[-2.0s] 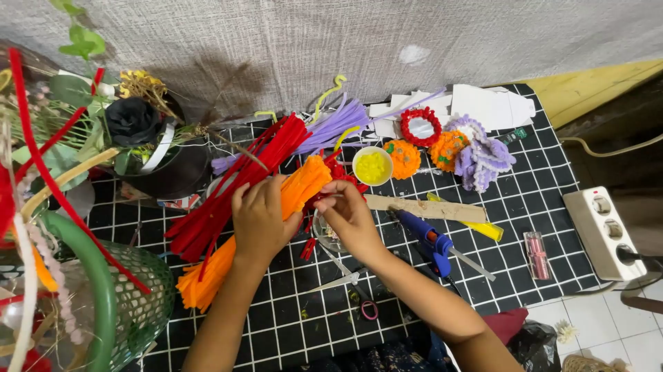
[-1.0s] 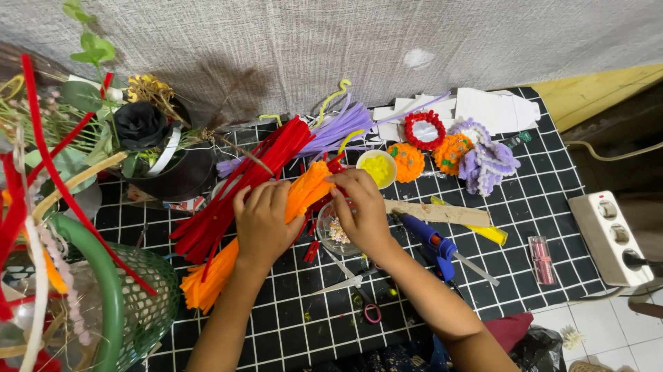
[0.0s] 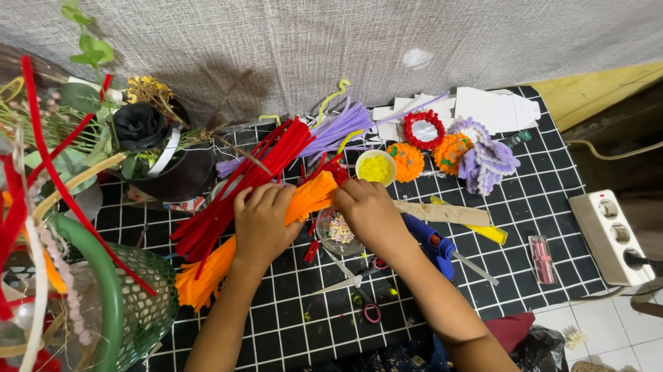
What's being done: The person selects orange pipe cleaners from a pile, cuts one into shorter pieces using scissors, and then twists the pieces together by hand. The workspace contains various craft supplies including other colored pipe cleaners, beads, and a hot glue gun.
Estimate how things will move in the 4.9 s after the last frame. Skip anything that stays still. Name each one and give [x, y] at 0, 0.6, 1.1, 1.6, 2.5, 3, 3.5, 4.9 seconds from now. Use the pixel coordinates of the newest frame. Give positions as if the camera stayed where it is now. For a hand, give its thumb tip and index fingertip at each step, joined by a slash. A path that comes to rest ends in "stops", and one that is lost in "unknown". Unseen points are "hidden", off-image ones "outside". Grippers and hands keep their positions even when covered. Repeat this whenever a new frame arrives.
left hand: [300, 213]/[292, 188] [303, 207]/[296, 185] [322, 214]/[315, 183] [315, 207]/[303, 219] [320, 209]/[300, 229] [315, 210]/[287, 236] [317, 211]/[287, 238] [318, 215]/[291, 241]
right hand: [337, 200]/[337, 199] [337, 199]/[334, 198] [332, 202]/[330, 199] [329, 205]/[328, 192] [322, 215]/[323, 206] [323, 214]/[324, 210] [322, 218]/[325, 213] [320, 217]/[328, 215]

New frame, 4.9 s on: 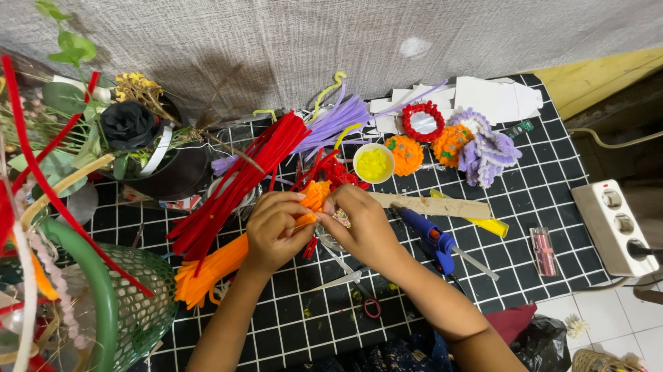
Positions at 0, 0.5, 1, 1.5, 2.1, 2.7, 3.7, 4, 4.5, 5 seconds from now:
large bundle of orange pipe cleaners: [256, 240] [255, 240] [255, 240] [256, 240] [256, 240] [255, 240] [264, 224] [258, 222] [245, 237] [250, 235]
small bunch of orange pipe cleaners: hidden hidden hidden hidden hidden hidden [301, 209] [303, 203] [290, 185] [294, 197]
left hand: [315, 213]/[289, 240] [319, 215]/[289, 241] [319, 221]/[292, 242] [315, 220]/[290, 243] [313, 219]/[288, 242] [316, 220]/[288, 241] [292, 198]/[300, 202] [282, 198]/[294, 200] [294, 199]/[304, 184] [303, 189]/[300, 190]
right hand: [317, 215]/[326, 213] [317, 215]/[324, 210] [319, 216]/[328, 207] [320, 214]/[327, 207] [322, 212]/[328, 205] [318, 222]/[305, 203] [361, 185]/[353, 189] [401, 171]/[391, 172] [345, 194]/[340, 195] [347, 181]/[338, 184]

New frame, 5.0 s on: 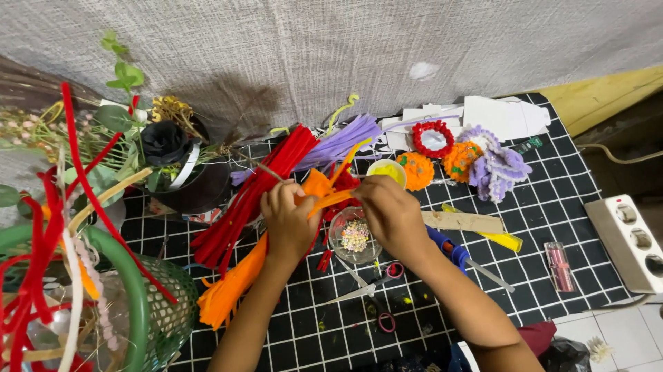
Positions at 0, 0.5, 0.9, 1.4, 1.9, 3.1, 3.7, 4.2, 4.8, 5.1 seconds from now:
large bundle of orange pipe cleaners: [265, 247] [264, 241] [266, 242] [265, 241] [254, 234] [250, 237] [268, 241] [265, 243] stops
small bunch of orange pipe cleaners: [309, 210] [302, 209] [301, 196] [324, 166] [403, 68] [455, 174] [454, 182] [391, 184] [283, 202] [272, 182]
bundle of red pipe cleaners: [255, 195] [255, 195] [255, 195] [255, 195] [255, 195] [249, 198] [239, 196] stops
left hand: [316, 203]/[313, 204] [308, 202]/[306, 202] [297, 202]/[300, 193] [306, 215]/[294, 207] [276, 201]/[275, 194] [280, 194]/[284, 207] [277, 190]/[243, 169] [328, 248]/[301, 205] [321, 198]/[332, 186] [334, 201]/[340, 194]
right hand: [360, 194]/[352, 196] [369, 157]/[367, 159] [347, 126]/[343, 127] [375, 85]/[367, 85] [513, 10]/outside [605, 187]/[617, 192] [603, 204]/[618, 211] [513, 215]/[520, 220] [389, 210]/[392, 197] [360, 219]/[356, 216]

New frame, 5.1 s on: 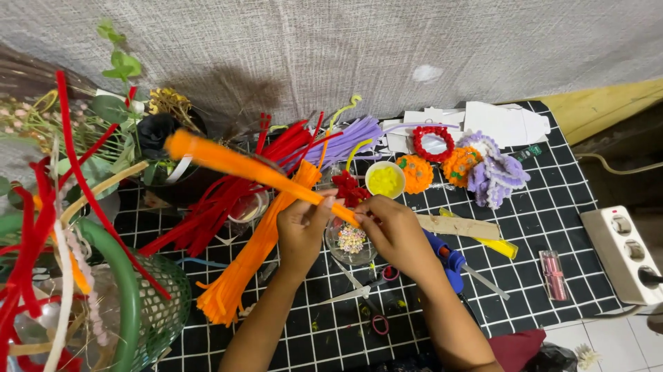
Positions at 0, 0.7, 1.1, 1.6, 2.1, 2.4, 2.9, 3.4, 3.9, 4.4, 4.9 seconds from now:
small bunch of orange pipe cleaners: [271, 178] [287, 180] [320, 191] [345, 206] [303, 202] [277, 251] [277, 251] [277, 251] [277, 251] hidden hidden
single orange pipe cleaner: hidden hidden hidden hidden [292, 191] [335, 219] [299, 179] [371, 198] [351, 231] [355, 217] [375, 209]
left hand: [334, 199]/[339, 192] [321, 201]/[322, 209] [342, 215]/[329, 228] [334, 230]/[317, 240] [291, 208]/[299, 229] [322, 236]/[318, 250] [287, 199]/[306, 193] [318, 227]/[333, 217] [290, 220]/[293, 211] [342, 217]/[347, 199] [368, 196]/[377, 186]
right hand: [359, 219]/[355, 215] [366, 209]/[362, 215] [344, 225]/[337, 217] [346, 197]/[337, 197] [313, 246]/[303, 213] [335, 216]/[323, 208] [316, 239]/[308, 206] [393, 190]/[377, 200] [414, 200]/[388, 186] [376, 215]/[368, 239] [398, 212]/[389, 238]

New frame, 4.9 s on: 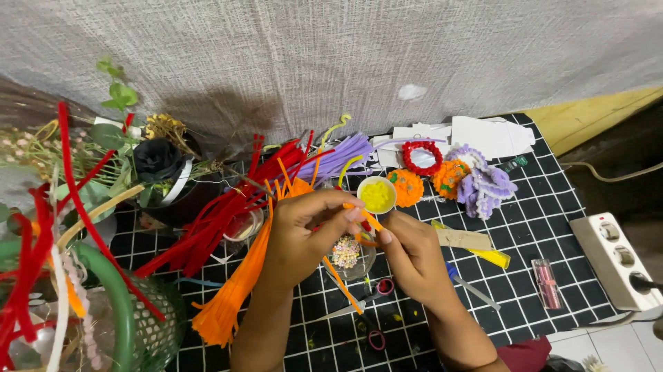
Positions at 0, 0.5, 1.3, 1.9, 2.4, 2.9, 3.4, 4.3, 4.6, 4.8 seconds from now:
single orange pipe cleaner: [363, 223] [349, 214] [323, 216] [322, 214] [319, 214] [318, 214] [309, 218] [306, 220] [306, 219] [305, 210]
left hand: [355, 211]/[363, 201] [305, 202]/[312, 199] [259, 204]/[264, 204] [262, 199]/[266, 202] [264, 201]/[265, 201] [269, 201]/[269, 202] [243, 208]/[245, 208] [241, 212]/[245, 211] [239, 206]/[245, 204] [238, 204]/[240, 191]
right hand: [385, 226]/[378, 251] [399, 223]/[372, 213] [353, 254]/[362, 206] [348, 262]/[355, 206] [347, 253]/[352, 206] [356, 240]/[349, 211] [367, 231]/[355, 215] [367, 229]/[365, 223] [364, 230]/[362, 231] [366, 228]/[366, 230]

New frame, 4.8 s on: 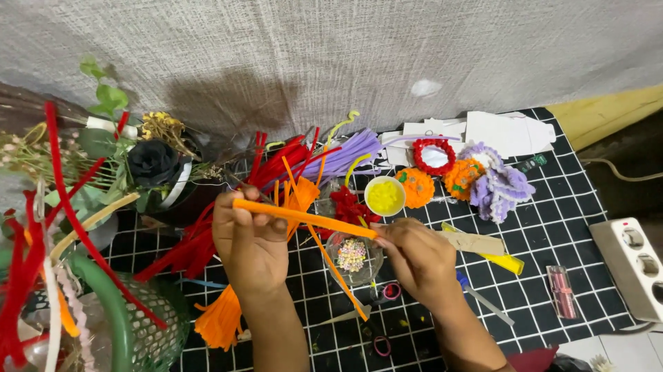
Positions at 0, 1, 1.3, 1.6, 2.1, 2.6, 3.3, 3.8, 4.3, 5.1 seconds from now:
single orange pipe cleaner: [308, 218] [288, 196] [287, 195] [289, 195] [286, 191] [281, 194] [284, 187] [286, 212] [285, 208] [291, 207]
pink and black scissors: [365, 311] [364, 313] [367, 309] [370, 307] [398, 327] [415, 328] [400, 292] [368, 307] stops
left hand: [238, 211]/[240, 197] [327, 204]/[339, 204] [327, 204]/[337, 204] [327, 202]/[337, 203] [322, 199]/[332, 199] [317, 200]/[330, 198] [303, 195]/[309, 199] [302, 212]/[302, 222] [299, 211]/[302, 230] [302, 208]/[307, 231]
right hand: [372, 237]/[372, 239] [368, 312]/[368, 272] [388, 312]/[381, 288] [404, 313]/[390, 293] [426, 322]/[412, 308] [446, 344]/[420, 320] [389, 352]/[362, 303] outside/[341, 304] outside/[348, 308] outside/[350, 310]

